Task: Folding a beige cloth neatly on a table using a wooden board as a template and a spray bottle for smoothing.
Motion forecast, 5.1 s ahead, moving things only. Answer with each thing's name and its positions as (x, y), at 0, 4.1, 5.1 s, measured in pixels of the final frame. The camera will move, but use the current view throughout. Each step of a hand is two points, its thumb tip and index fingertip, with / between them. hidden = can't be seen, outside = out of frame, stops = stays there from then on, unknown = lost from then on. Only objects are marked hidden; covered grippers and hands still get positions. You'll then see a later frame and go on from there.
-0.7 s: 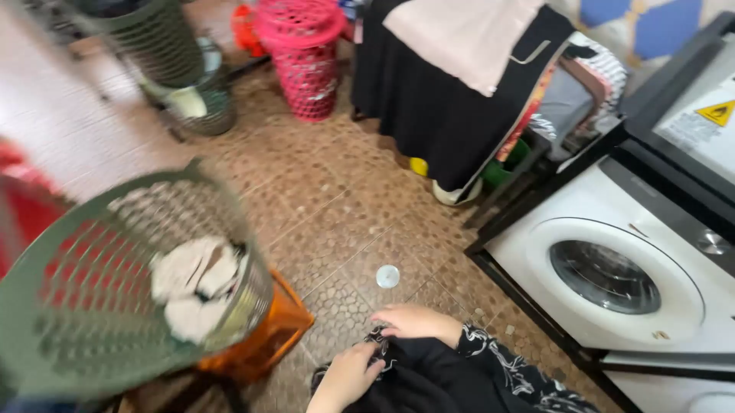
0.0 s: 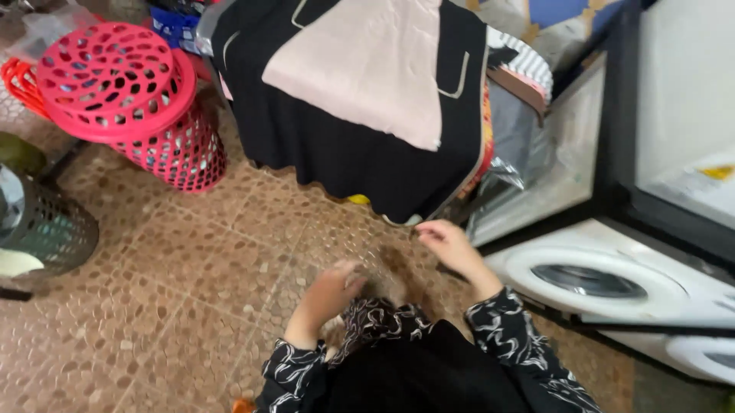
beige cloth: (370, 67) outside outside
left hand: (366, 281)/(364, 268) outside outside

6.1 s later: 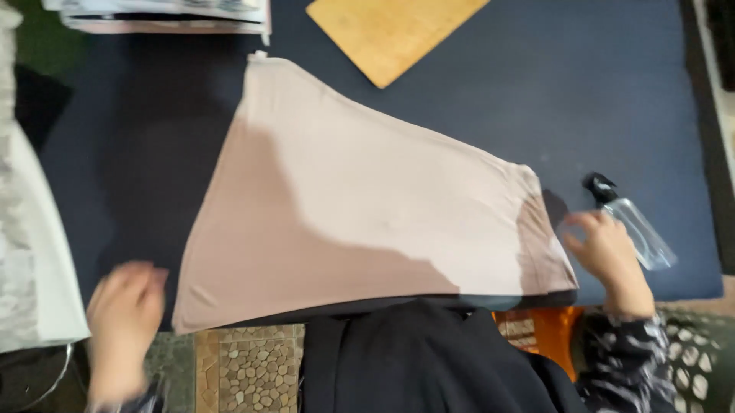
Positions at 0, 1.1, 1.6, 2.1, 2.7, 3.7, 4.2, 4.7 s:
beige cloth: (350, 212) (367, 193) (345, 210) (335, 203) (348, 201) (367, 210) (398, 333) (304, 273)
clear spray bottle with black nozzle: (635, 229) (635, 229) (607, 234) (452, 220) (445, 317) (593, 325) outside (665, 309)
left hand: (155, 278)/(156, 268) (260, 53)/(253, 45) (216, 210)/(200, 220) (179, 326)/(171, 325) (152, 337)/(145, 341) (145, 343)/(126, 338) outside outside
right hand: (567, 238)/(568, 223) (560, 166)/(579, 148) (601, 193)/(600, 195) (433, 171)/(432, 185) (403, 297)/(403, 296) (604, 282)/(575, 281) outside outside

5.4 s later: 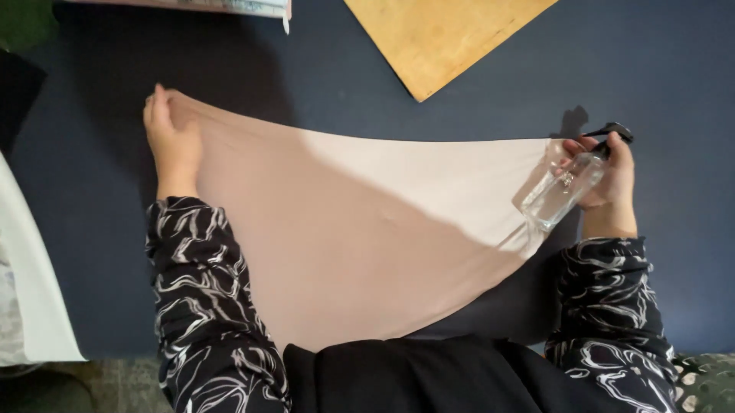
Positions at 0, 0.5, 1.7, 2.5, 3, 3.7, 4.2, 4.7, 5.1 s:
beige cloth: (345, 229) (315, 244) (313, 252) (317, 246) (323, 261) (323, 294) (323, 269) (348, 234) (355, 243)
clear spray bottle with black nozzle: (567, 184) (568, 290) (507, 308) (540, 308) (469, 268) outside (536, 289) (553, 266) (567, 248)
left hand: (182, 121)/(158, 86) (156, 330)/(148, 327) (190, 372)/(181, 374) (189, 378)/(174, 394) outside outside (184, 400)/(180, 392) (185, 190)/(164, 192) (167, 133)/(167, 143)
right hand: (612, 135)/(584, 145) (581, 240)/(556, 237) (521, 278)/(498, 276) (575, 286)/(560, 280) (452, 242)/(444, 248) outside (549, 264)/(531, 286) (568, 180)/(593, 171) (545, 168)/(542, 161)

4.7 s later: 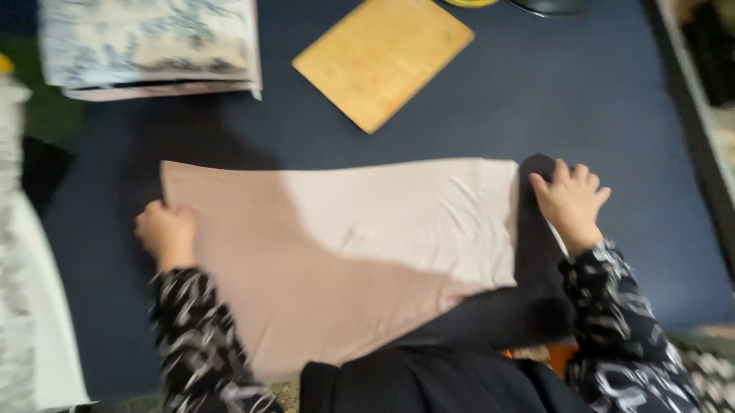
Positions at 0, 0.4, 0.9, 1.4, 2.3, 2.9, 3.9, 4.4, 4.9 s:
beige cloth: (333, 247) (340, 254) (282, 224) (223, 70) (290, 251) (295, 241) (308, 274) (317, 274) (317, 274)
clear spray bottle with black nozzle: (537, 271) (550, 252) (565, 231) stops
wooden board: (384, 55) (384, 55) (384, 55) (384, 55) (384, 55) (384, 55) (384, 55) (384, 55) (419, 59)
left hand: (184, 208)/(165, 210) (169, 157)/(170, 166) outside unknown
right hand: (532, 180)/(555, 172) (511, 172)/(509, 167) (593, 88)/(608, 89) (690, 72)/(685, 51) (517, 320)/(515, 317) (434, 243)/(440, 223) (460, 180)/(463, 177) (377, 125)/(380, 138) (438, 130)/(436, 111)

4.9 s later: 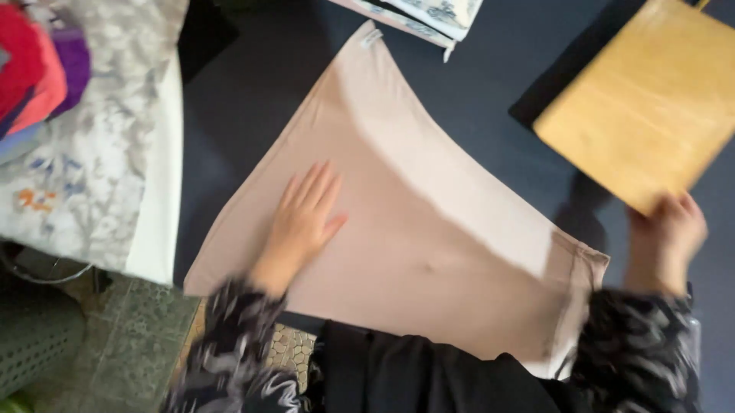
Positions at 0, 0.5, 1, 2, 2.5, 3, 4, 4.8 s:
beige cloth: (385, 229) (385, 229) (385, 229) (437, 253) (442, 250) (444, 235) (443, 236) (441, 249)
wooden board: (649, 103) (413, 218) (352, 213) (371, 213) stops
left hand: (341, 210)/(334, 174) (236, 263)/(243, 238) (257, 216)/(243, 207) (211, 286)/(192, 281) (164, 294)/(162, 289) (254, 156)/(253, 148) (379, 61)/(390, 50) (268, 181)/(275, 187)
right hand: (645, 197)/(657, 178) (520, 237)/(509, 225) (438, 191)/(448, 186) (543, 319)/(577, 312) (587, 378)/(591, 384) (595, 381)/(603, 378) (602, 261)/(600, 247) (601, 271)/(607, 265)

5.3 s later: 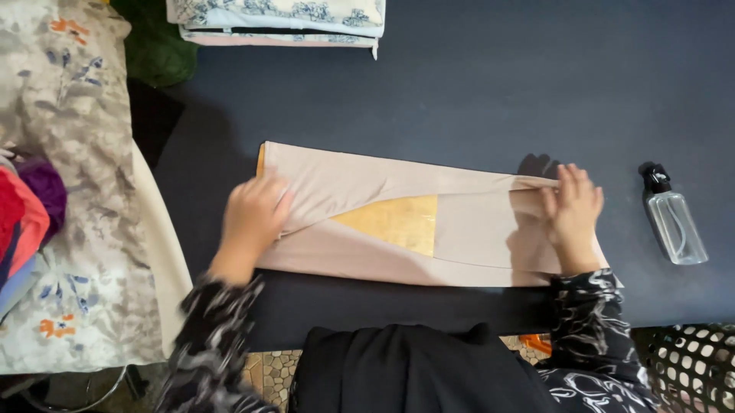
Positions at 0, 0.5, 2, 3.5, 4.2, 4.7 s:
left hand: (290, 196)/(284, 187) (282, 189)/(272, 164) (253, 218)/(255, 193) (254, 217)/(256, 195) (262, 216)/(258, 195) (262, 215)/(259, 196)
right hand: (549, 192)/(563, 170) (535, 214)/(566, 191) (459, 252)/(472, 230) (461, 249)/(472, 229) (456, 245)/(488, 223) (457, 246)/(476, 227)

